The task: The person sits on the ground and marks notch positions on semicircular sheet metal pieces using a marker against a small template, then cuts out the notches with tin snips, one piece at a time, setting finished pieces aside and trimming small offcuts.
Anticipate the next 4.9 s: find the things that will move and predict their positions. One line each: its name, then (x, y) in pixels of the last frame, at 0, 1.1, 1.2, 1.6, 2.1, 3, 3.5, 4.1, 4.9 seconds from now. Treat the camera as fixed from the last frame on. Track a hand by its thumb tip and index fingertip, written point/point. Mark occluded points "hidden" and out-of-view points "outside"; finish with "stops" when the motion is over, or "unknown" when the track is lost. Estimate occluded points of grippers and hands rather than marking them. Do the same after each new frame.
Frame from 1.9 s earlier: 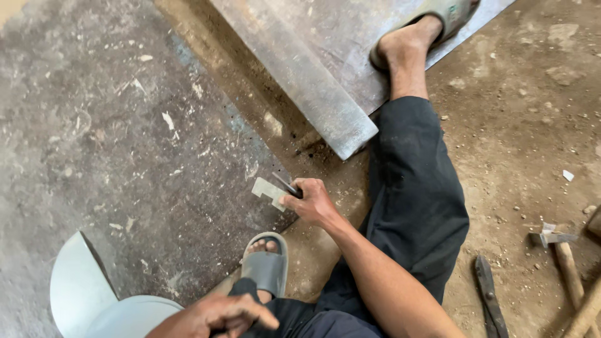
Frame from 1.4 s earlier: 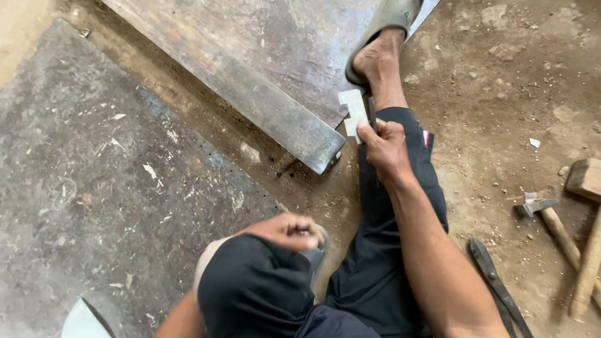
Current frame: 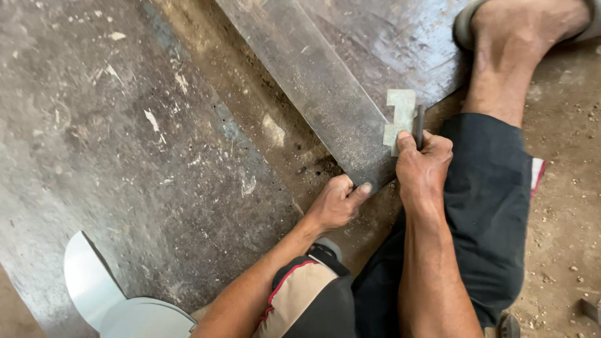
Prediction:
small notched metal template: (400, 117) (384, 130) (391, 127) (409, 130) (411, 136) outside outside hidden hidden
thin dark marker: (419, 126) (410, 146) (417, 145) (435, 145) (440, 152) outside outside outside hidden
steel rail with holes: (315, 84) (246, 118) (243, 116) (238, 88) (224, 49) hidden hidden (238, 148) (238, 148)
long dark tin snips: (509, 328) (509, 328) (509, 328) (509, 328) (509, 328) (509, 328) (509, 328) (509, 328) (500, 337)
left hand: (370, 185)/(358, 198) (353, 198)/(340, 188) (366, 196)/(358, 174) (383, 181)/(384, 151) (378, 178)/(381, 158) unknown
right hand: (404, 133)/(401, 144) (386, 149)/(381, 160) (391, 147)/(385, 156) (408, 145)/(403, 158) (411, 156)/(405, 167) outside outside outside outside

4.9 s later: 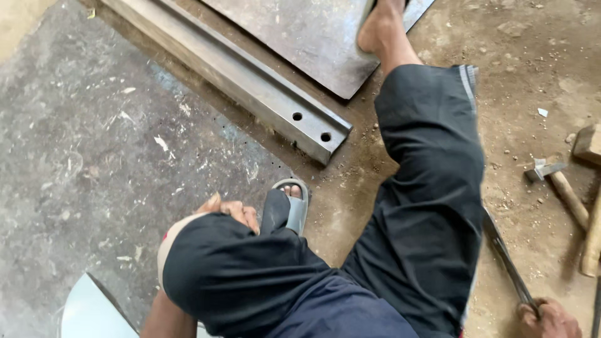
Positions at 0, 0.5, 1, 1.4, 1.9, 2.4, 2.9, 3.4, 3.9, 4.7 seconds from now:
long dark tin snips: (505, 258) (446, 139) (273, 186) (265, 197) (277, 185) (253, 182) (248, 182) (265, 187) (259, 183) (271, 190)
semicircular sheet metal piece: outside outside outside outside outside (172, 255) (164, 256) (167, 248) (173, 238) (161, 219)
left hand: (230, 222)/(253, 246) (267, 168)/(284, 196) (217, 291)/(253, 327) (181, 281)/(204, 277) (176, 322)/outside (178, 248)/(173, 248) (200, 261)/(213, 244) (199, 239)/(207, 231) (212, 221)/(218, 213) (201, 194)/(202, 185)
right hand: (518, 298)/(524, 300) (440, 204)/(449, 197) (284, 205)/(285, 203) (284, 215)/(288, 211) (301, 204)/(312, 199) (249, 217)/(244, 207) (260, 190)/(264, 181) (294, 199)/(298, 191) (276, 215)/(285, 218) (282, 222)/(288, 216)

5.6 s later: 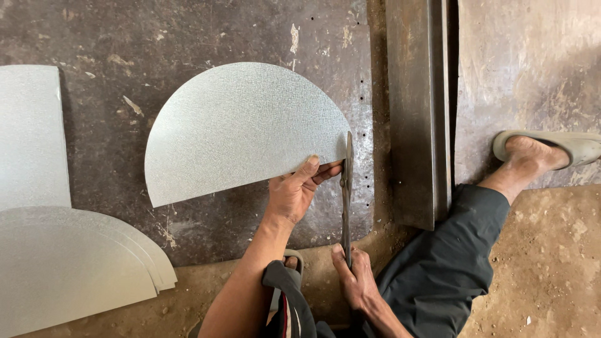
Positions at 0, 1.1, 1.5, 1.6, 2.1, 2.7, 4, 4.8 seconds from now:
long dark tin snips: (347, 199) (313, 231) (316, 232) (313, 229) (316, 231) (315, 226) (334, 218) (329, 205)
semicircular sheet metal piece: (246, 130) (284, 98) (283, 102) (295, 108) (308, 111) (289, 107) (235, 145) (211, 146)
left hand: (313, 159)/(318, 152) (256, 126)/(267, 115) (257, 128)/(267, 142) (265, 130)/(274, 148) (273, 135)/(280, 150) (266, 137)/(280, 138) (288, 180)/(283, 166) (266, 171)/(263, 156)
right hand: (336, 247)/(346, 267) (333, 280)/(322, 272) (334, 280)/(323, 272) (332, 277)/(322, 270) (334, 277)/(331, 276) (332, 269)/(340, 271) (336, 194)/(333, 186) (319, 251)/(342, 238)

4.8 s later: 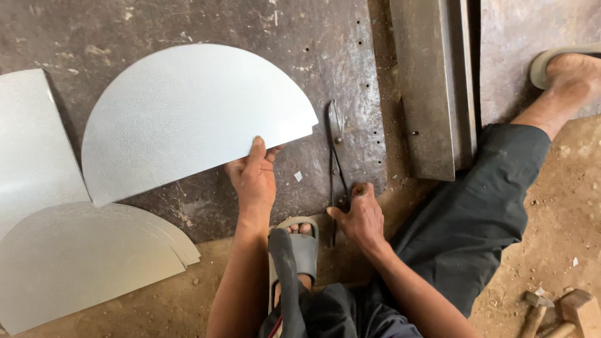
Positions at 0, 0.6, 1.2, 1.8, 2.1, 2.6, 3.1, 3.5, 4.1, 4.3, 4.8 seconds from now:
long dark tin snips: (336, 164) (353, 162) (343, 180) (337, 170) stops
semicircular sheet metal piece: (195, 120) (217, 112) (220, 89) (242, 89) (240, 87) (240, 88) (240, 87) (227, 90) stops
left hand: (257, 138)/(253, 123) (261, 131)/(262, 117) (263, 119)/(274, 105) (283, 129)/(298, 127) (283, 131)/(298, 123) (284, 130)/(299, 127) (291, 126)/(294, 131) (273, 127)/(288, 126) (275, 131)/(291, 134) stops
right hand: (332, 211)/(354, 196) (355, 208)/(350, 204) (350, 232)/(342, 221) (342, 224)/(331, 209) (346, 225)/(335, 205) (343, 220)/(350, 233) (341, 224)/(342, 225) (344, 223)/(332, 213) (345, 223)/(334, 209) (344, 222)/(340, 221) (344, 221)/(340, 220)

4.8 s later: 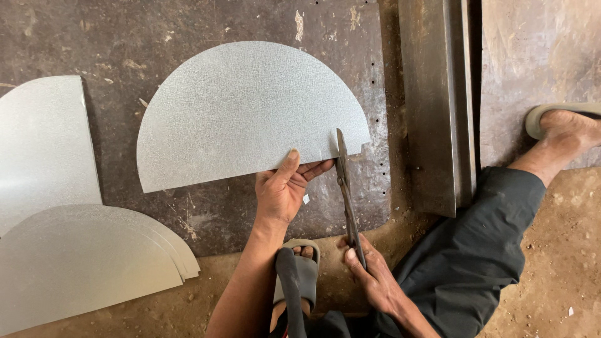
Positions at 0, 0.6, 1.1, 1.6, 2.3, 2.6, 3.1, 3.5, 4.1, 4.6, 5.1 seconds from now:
long dark tin snips: (347, 194) (348, 193) (340, 189) (335, 192) (345, 211) (355, 218) (356, 223) (354, 223) (343, 204) (350, 194) (365, 214)
semicircular sheet metal piece: (251, 115) (252, 115) (253, 119) (235, 124) (239, 97) (290, 94) (289, 97) (291, 103) (241, 89) (187, 121) (241, 127)
left hand: (293, 156)/(308, 160) (297, 155)/(311, 157) (266, 152)/(277, 148) (257, 148)/(246, 137) (257, 131)/(246, 118) (280, 132)/(269, 106) (284, 132)/(275, 115) (282, 135)/(271, 112) (266, 127)/(244, 104) (224, 133)/(223, 121) (271, 150)/(277, 139)
right hand: (349, 248)/(344, 247) (348, 246)/(349, 256) (343, 246)/(344, 246) (339, 245)/(339, 239) (368, 258)/(385, 266) (398, 260)/(405, 255) (394, 269)/(396, 262) (392, 267)/(410, 272) (375, 240)/(390, 232) (356, 227)/(352, 239) (326, 148)/(329, 149)

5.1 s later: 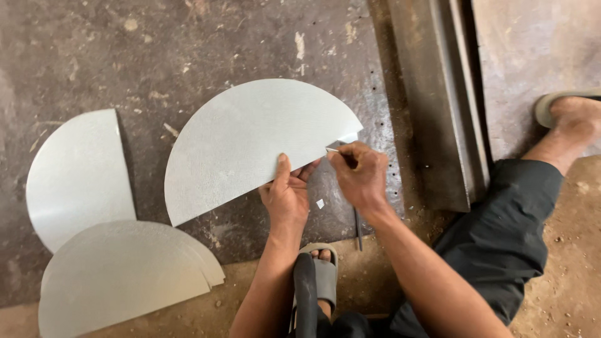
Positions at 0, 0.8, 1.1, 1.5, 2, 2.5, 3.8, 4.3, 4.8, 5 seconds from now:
long dark tin snips: (359, 223) (359, 223) (359, 223) (359, 223) (359, 223) (359, 223) (363, 171) (340, 182) stops
semicircular sheet metal piece: (254, 141) (253, 164) (260, 162) (254, 167) (280, 134) (262, 139) (220, 134) (228, 131) (221, 131) (226, 131)
left hand: (283, 159)/(287, 149) (267, 168)/(268, 163) (266, 171)/(270, 168) (267, 171)/(272, 169) (239, 145)/(266, 129) (282, 206)/(283, 173) (295, 147)/(295, 138) (303, 144)/(304, 135) stops
right hand: (333, 153)/(336, 154) (334, 166)/(334, 158) (332, 160)/(335, 156) (330, 151)/(344, 156) (386, 140)/(350, 148) (349, 165)/(345, 169) (361, 218)/(355, 224) (349, 227)/(340, 220) (347, 223)/(342, 222) (345, 224)/(350, 236)

